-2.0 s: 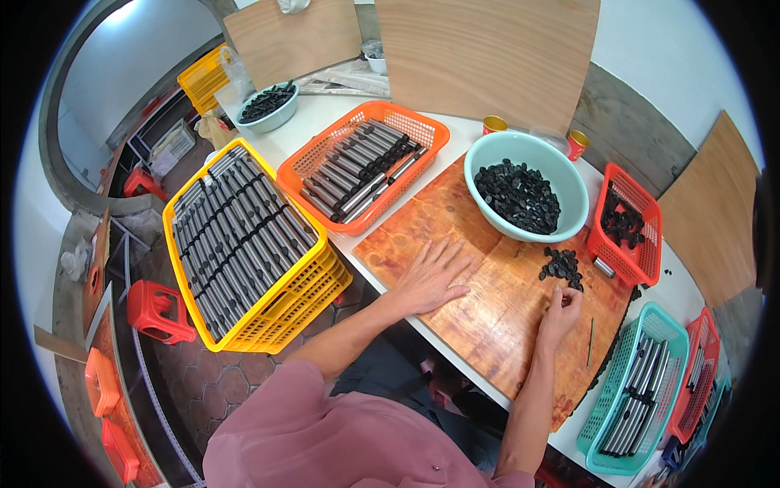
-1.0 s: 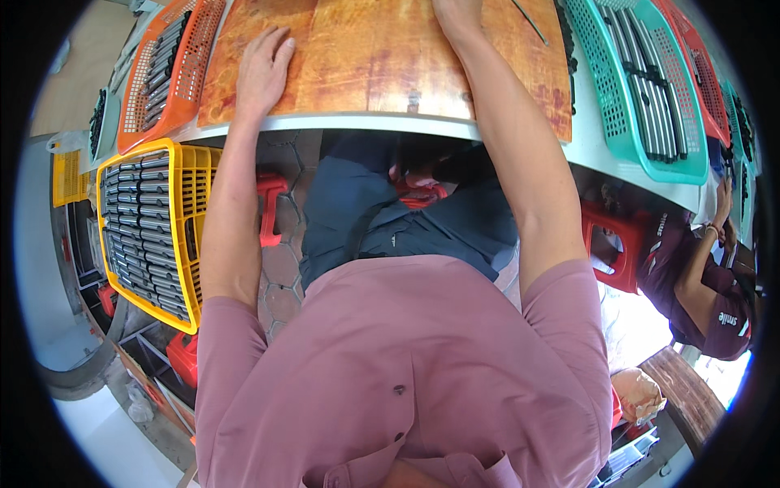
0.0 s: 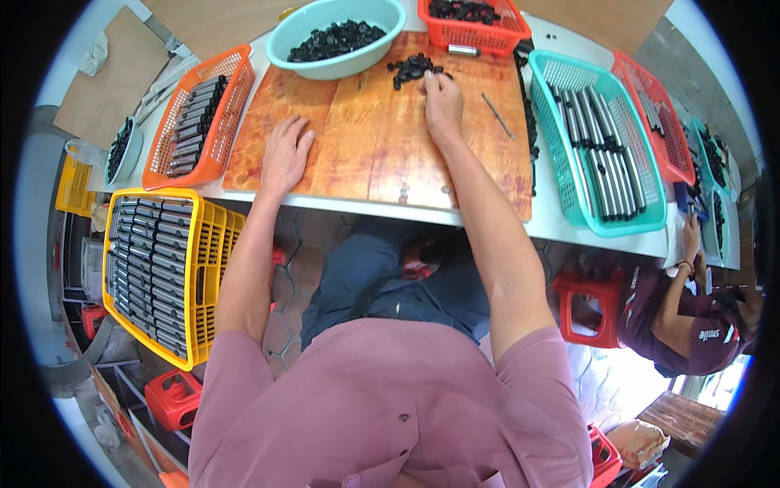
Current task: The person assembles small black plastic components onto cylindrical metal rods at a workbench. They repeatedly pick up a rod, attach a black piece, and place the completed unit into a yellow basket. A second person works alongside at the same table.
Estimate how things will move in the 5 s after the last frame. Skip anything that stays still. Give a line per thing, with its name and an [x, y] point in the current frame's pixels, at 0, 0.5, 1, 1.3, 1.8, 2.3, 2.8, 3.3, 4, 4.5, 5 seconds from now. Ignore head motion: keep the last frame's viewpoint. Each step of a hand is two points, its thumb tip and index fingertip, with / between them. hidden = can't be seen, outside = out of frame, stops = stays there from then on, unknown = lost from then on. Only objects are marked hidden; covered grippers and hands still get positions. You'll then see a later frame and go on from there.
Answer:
silver metal tube with black end: hidden hidden hidden hidden hidden hidden [598, 181] [598, 181] [598, 181] [584, 187] [622, 152]
left hand: [310, 134]/[303, 120] [313, 137]/[305, 122] [315, 137]/[306, 122] [321, 140]/[309, 124] [324, 139]/[312, 121] [311, 144]/[302, 126] [315, 154]/[309, 130] [312, 153]/[313, 133] [303, 147]/[299, 127] [299, 146]/[295, 129] [310, 149]/[306, 131]
right hand: [427, 73]/[422, 90] [429, 77]/[424, 95] [432, 75]/[428, 94] [438, 78]/[436, 98] [446, 76]/[443, 96] [427, 79]/[423, 98] [426, 87]/[421, 105] [428, 91]/[423, 109] [615, 184]/[617, 183] [590, 202]/[596, 202] [618, 173]/[625, 173]

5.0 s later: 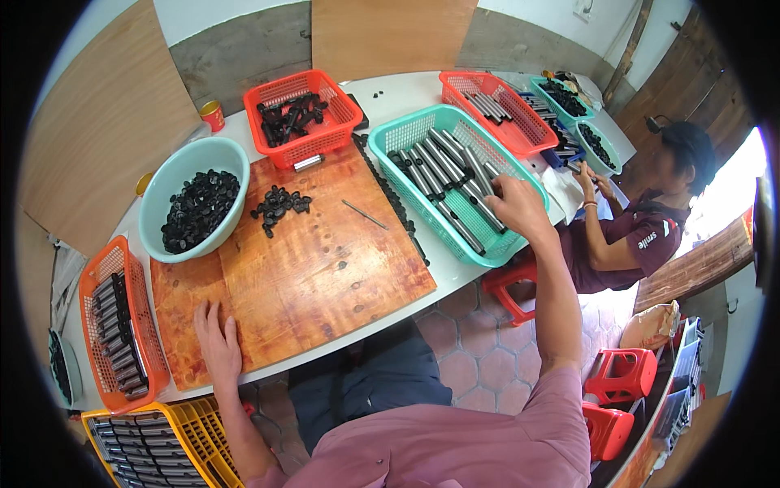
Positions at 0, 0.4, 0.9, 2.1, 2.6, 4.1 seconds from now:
silver metal tube with black end: [484, 181] [327, 215] [274, 244] [286, 246] [320, 273] [297, 252]
small black oval plastic button: hidden hidden hidden [323, 217] [316, 205] [290, 232]
left hand: [227, 322]/[214, 306] [279, 276]/[279, 255] [268, 230]/[281, 221] [268, 232]/[286, 222] [317, 257]/[336, 253] [287, 238]/[293, 221]
right hand: [488, 201]/[494, 195] [338, 233]/[330, 231] [326, 219]/[326, 214] [325, 220]/[321, 209] [316, 208]/[314, 200] [300, 237]/[293, 224]

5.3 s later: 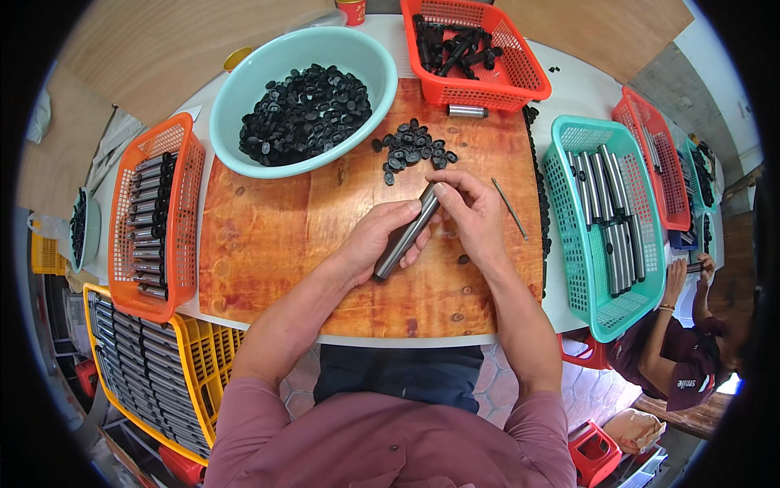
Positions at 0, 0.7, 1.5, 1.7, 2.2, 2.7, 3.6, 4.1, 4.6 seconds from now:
silver metal tube with black end: [407, 232] [410, 223] [405, 227] [407, 231] [409, 235] [405, 241] [355, 254] [324, 262] [140, 253]
left hand: [415, 198]/[436, 218] [417, 206]/[429, 209] [392, 242]/[402, 216] [397, 245]/[403, 220] [399, 250]/[401, 229] [401, 254]/[401, 232] [408, 259]/[405, 249] [329, 248]/[327, 220] [131, 238]/[135, 238]
right hand: [437, 187]/[429, 182] [445, 181]/[435, 169] [425, 225]/[417, 207] [428, 230]/[422, 213] [406, 183]/[413, 184] [407, 189]/[417, 189] [417, 183]/[431, 187] [455, 160]/[449, 180] [434, 168]/[435, 189]

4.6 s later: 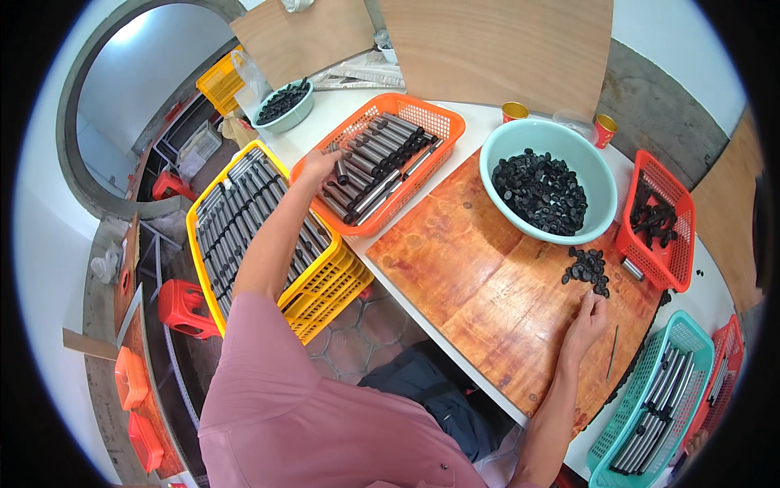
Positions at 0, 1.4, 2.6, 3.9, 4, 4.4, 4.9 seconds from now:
silver metal tube with black end: [338, 168] [335, 192] hidden hidden hidden hidden hidden
silver metal tube with black end: [629, 430] [629, 430] [629, 430] [559, 286] [559, 289] [557, 293] [555, 299]
left hand: [341, 153]/[341, 155] [342, 162]/[338, 168] [568, 297]/[561, 295] [572, 269]/[583, 268] [571, 267]/[583, 273] [567, 267]/[582, 278] [566, 275]/[576, 283]
right hand: [592, 291]/[582, 305] [585, 292]/[576, 304] [640, 419]/[643, 418] [598, 311]/[601, 307] [608, 305]/[613, 301] [590, 303]/[596, 295] [586, 311]/[591, 305]

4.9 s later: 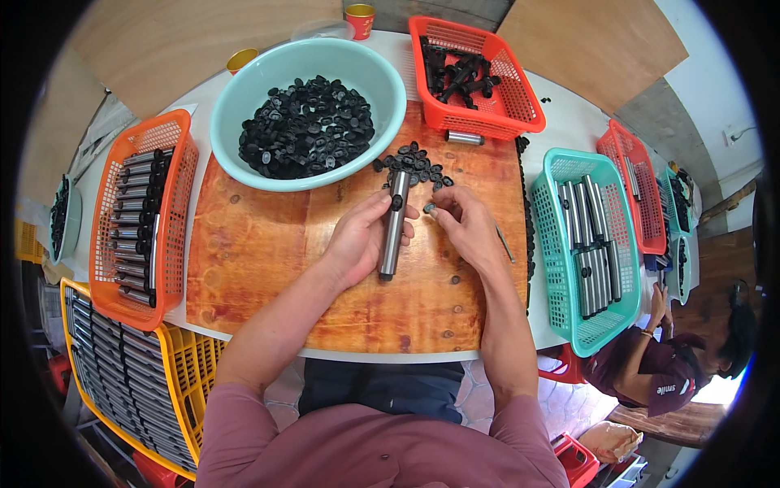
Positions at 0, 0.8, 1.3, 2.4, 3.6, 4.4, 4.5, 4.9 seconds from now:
silver metal tube with black end: [394, 226] [395, 219] [400, 224] [395, 242] [413, 218] [414, 250] [414, 250] [409, 256]
small black oval plastic button: [429, 209] [430, 207] [432, 200] hidden [424, 224] hidden hidden hidden
left hand: [387, 195]/[405, 195] [388, 195]/[406, 191] [395, 200]/[412, 193] [403, 208]/[424, 219] [417, 234]/[423, 208] [404, 263]/[413, 241] [404, 265]/[412, 243] [406, 268]/[410, 251]
right hand: [438, 211]/[440, 202] [431, 214]/[440, 203] [434, 212]/[440, 200] [428, 202]/[429, 183] [438, 209]/[433, 193] [434, 256]/[431, 238] [433, 255]/[430, 238] [413, 204]/[419, 203]

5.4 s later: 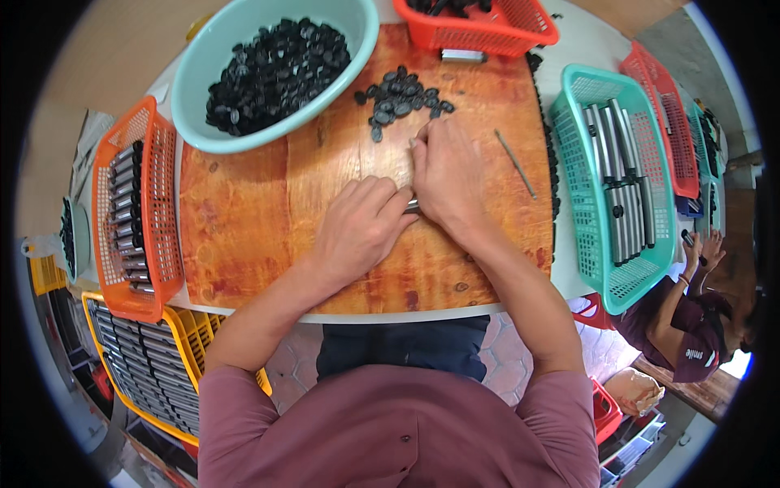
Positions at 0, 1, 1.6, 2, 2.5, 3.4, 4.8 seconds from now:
silver metal tube with black end: [412, 205] [134, 239] [146, 262] [149, 267] [148, 265] hidden hidden
left hand: [410, 218]/[406, 197] [126, 234]/[116, 221] [129, 244]/[131, 247] [126, 243]/[127, 250] [131, 243]/[133, 251] [404, 139]/[384, 144] [401, 141]/[397, 121]
right hand: [415, 143]/[426, 138] [449, 113]/[446, 127] [436, 122]/[434, 133] [431, 126]/[431, 136] [432, 126]/[431, 137] [432, 121]/[433, 125] [601, 232]/[611, 227]

